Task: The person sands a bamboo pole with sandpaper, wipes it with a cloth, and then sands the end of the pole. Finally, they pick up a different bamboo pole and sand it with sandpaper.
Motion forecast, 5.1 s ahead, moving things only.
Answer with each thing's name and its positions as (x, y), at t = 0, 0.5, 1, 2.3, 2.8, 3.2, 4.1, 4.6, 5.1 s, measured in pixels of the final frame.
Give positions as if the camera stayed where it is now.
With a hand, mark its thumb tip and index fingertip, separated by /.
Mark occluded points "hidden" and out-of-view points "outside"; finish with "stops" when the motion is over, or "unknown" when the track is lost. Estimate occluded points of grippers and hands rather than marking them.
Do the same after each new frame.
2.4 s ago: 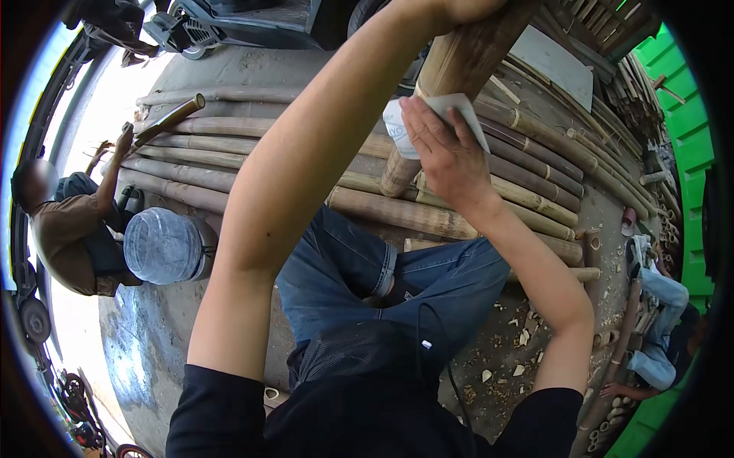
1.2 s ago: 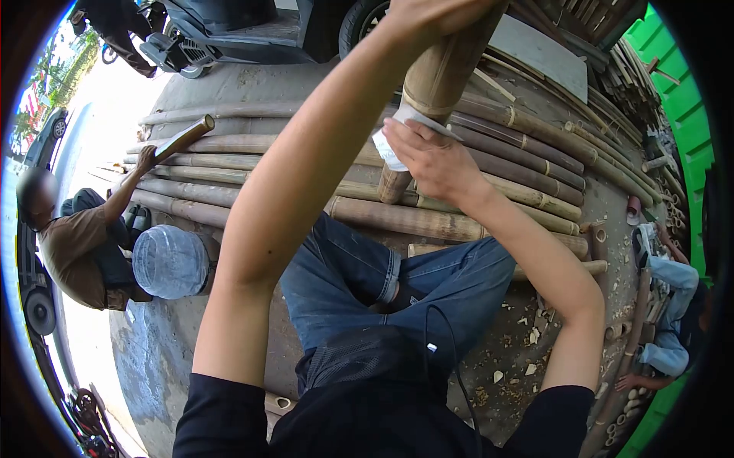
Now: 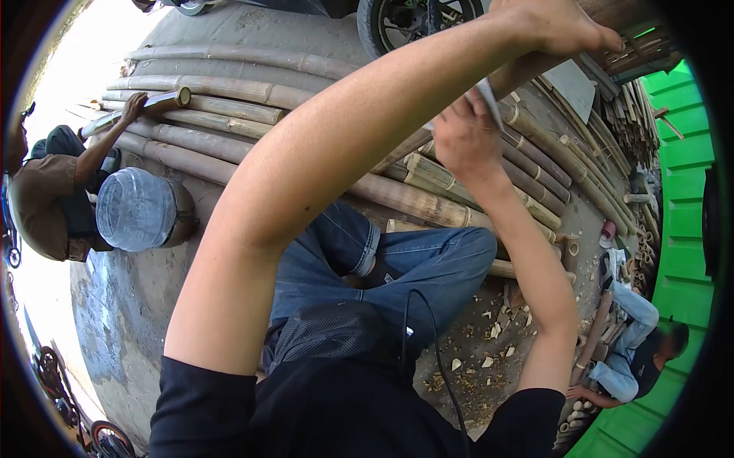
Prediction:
thick brown bamboo pole: (514, 76) (468, 76) (453, 66) (478, 84) (465, 61) (464, 43) (464, 62) (477, 51) (457, 44)
maroon sandpaper with white backing: (482, 101) (425, 113) (450, 108) (477, 110) (444, 96) (455, 81) (440, 103) (442, 88) (428, 90)
left hand: (615, 38)/outside (597, 22)/outside (561, 13)/(565, 32) (584, 39)/(528, 1) (551, 12)/outside (552, 18)/outside (558, 33)/(535, 6) (559, 17)/(505, 8) (538, 6)/outside
right hand: (439, 120)/(431, 88) (432, 134)/(409, 106) (453, 116)/(424, 97) (435, 123)/(428, 102) (442, 118)/(421, 87) (449, 108)/(418, 74) (439, 119)/(411, 91) (430, 109)/(409, 81) (422, 117)/(395, 88)

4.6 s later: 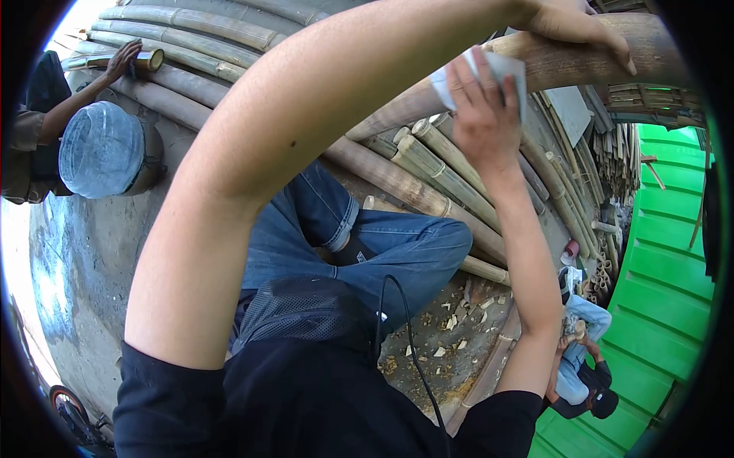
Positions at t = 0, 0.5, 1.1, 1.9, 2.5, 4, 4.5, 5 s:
thick brown bamboo pole: (530, 62) (516, 48) (493, 55) (482, 41) (405, 38) (475, 35) (525, 100) (540, 111)
maroon sandpaper with white backing: (479, 82) (463, 80) (393, 123) (384, 119) (472, 43) hidden hidden hidden
left hand: (619, 68)/(572, 36) (612, 55)/(587, 15) (608, 45)/(580, 6) (595, 20)/outside outside (455, 82)/(437, 18) (430, 126)/(387, 85) outside/(441, 2)
right hand: (460, 99)/(447, 65) (448, 104)/(430, 67) (375, 136)/(365, 113) (353, 118)/(353, 96) (452, 39)/(440, 30) outside unknown

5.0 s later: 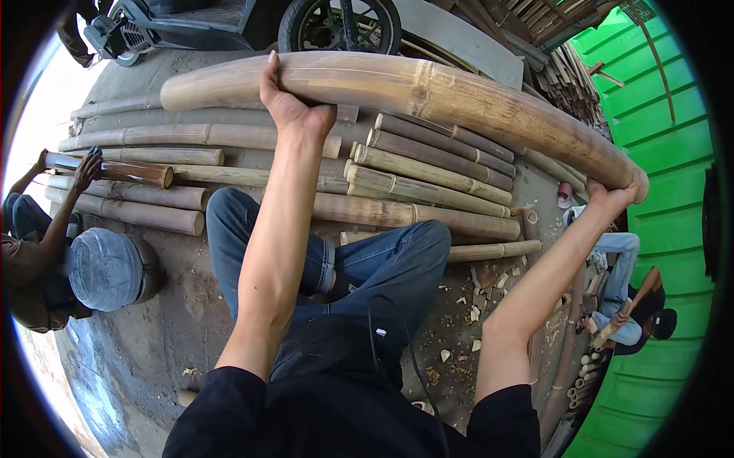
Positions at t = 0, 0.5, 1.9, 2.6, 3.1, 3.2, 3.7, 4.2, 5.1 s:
thick brown bamboo pole: (420, 89) (307, 73) hidden (457, 38) (412, 25) (411, 25) (453, 67) (416, 61) (401, 47)
maroon sandpaper with white backing: hidden (470, 172) hidden (407, 136) (425, 85) (412, 99) (417, 104) (424, 110) (393, 157)
left hand: (268, 58)/(296, 51) outside unknown
right hand: (635, 169)/(625, 154) (481, 164)/(478, 167) unknown

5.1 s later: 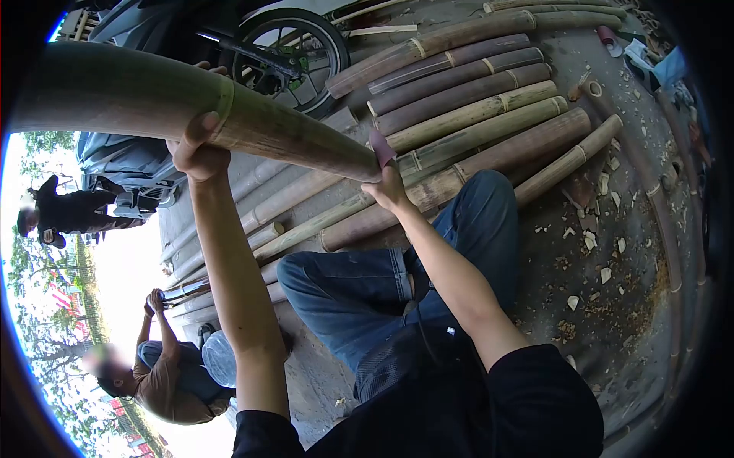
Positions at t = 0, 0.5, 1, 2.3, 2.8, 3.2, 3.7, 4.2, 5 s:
thick brown bamboo pole: (227, 112) (226, 125) (203, 159) (199, 130) (214, 142) (212, 132) (206, 156) (210, 177) (263, 118)
maroon sandpaper with white backing: (381, 148) (353, 134) (388, 160) (340, 147) (395, 144) (246, 115) (400, 154) (271, 157) (418, 140)
left hand: (204, 120)/(200, 64) (202, 146)/(185, 69) (92, 149)/(110, 120) (95, 132)/(110, 92) (101, 156)/(120, 93) (98, 153)/(123, 75) (106, 184)/(124, 117) (143, 176)/(155, 139) (148, 92)/(137, 72)
right hand: (358, 183)/(372, 130) (334, 181)/(339, 139) (365, 188)/(383, 150) (314, 188)/(347, 124) (362, 176)/(388, 127) (254, 177)/(245, 90) (389, 186)/(395, 149) (271, 208)/(281, 143) (386, 164)/(410, 124)

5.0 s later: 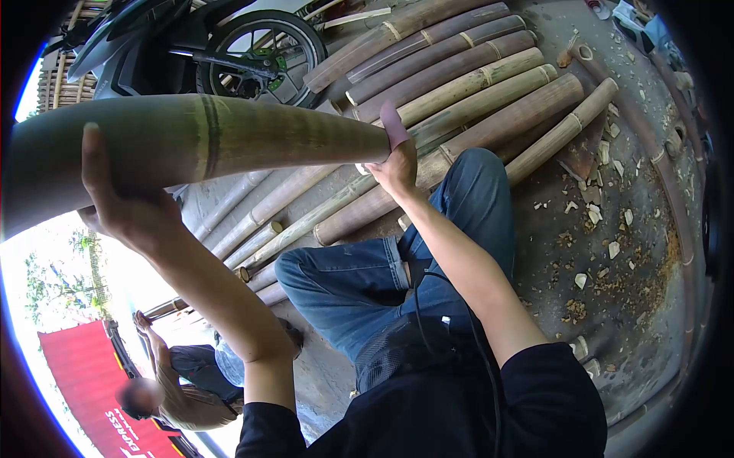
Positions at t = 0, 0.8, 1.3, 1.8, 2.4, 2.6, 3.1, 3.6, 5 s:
thick brown bamboo pole: (209, 137) (192, 145) (200, 126) (178, 105) (191, 92) (172, 77) (194, 95) (213, 125) (186, 143)
maroon sandpaper with white backing: (393, 126) (290, 105) (390, 132) (192, 62) (262, 53) (216, 27) (266, 75) (389, 131) (356, 124)
left hand: (100, 144)/(97, 121) (91, 157)/(95, 115) (39, 142)/(61, 94) (60, 59)/(50, 80) unknown
right hand: (364, 155)/(383, 110) (287, 175)/(295, 130) (363, 159)/(378, 122) (188, 167)/(200, 58) (243, 90)/(246, 76) (198, 66)/(204, 49) (257, 114)/(259, 105) (388, 137)/(391, 153) (343, 163)/(356, 125)

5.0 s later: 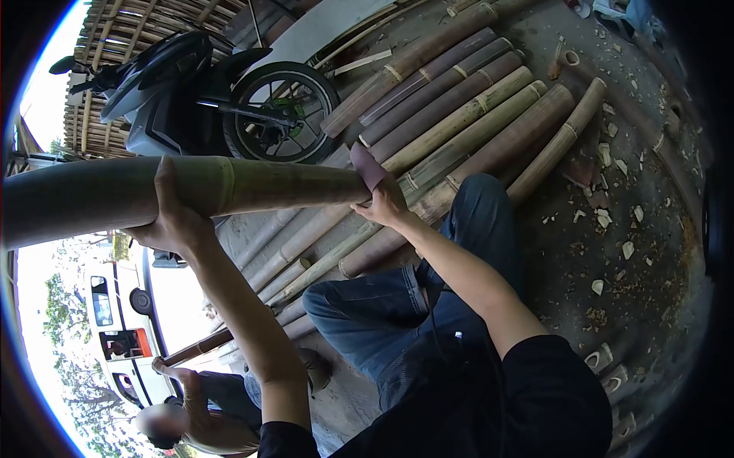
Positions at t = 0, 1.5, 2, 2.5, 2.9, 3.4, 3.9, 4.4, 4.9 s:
thick brown bamboo pole: (225, 185) (143, 277) (168, 356) (242, 271) (272, 244) (286, 240) (286, 231) (288, 223) (288, 223)
maroon sandpaper with white backing: (367, 165) (407, 177) (402, 186) (415, 187) (408, 191) (405, 192) (403, 192) (402, 191) (450, 157)
left hand: (161, 160)/(122, 183) (172, 260)/(157, 265) (155, 357)/(160, 340) (253, 243)/(265, 249) (282, 216)/(301, 238) (288, 220)/(297, 254) (296, 216)/(284, 246) (331, 205)/(314, 208) (394, 197)/(370, 193)
right hand: (358, 200)/(366, 165) (409, 174)/(415, 189) (401, 179)/(410, 186) (415, 179)/(422, 188) (409, 181)/(419, 196) (407, 186)/(419, 200) (404, 187)/(416, 200) (403, 185)/(414, 197) (462, 149)/(463, 149)

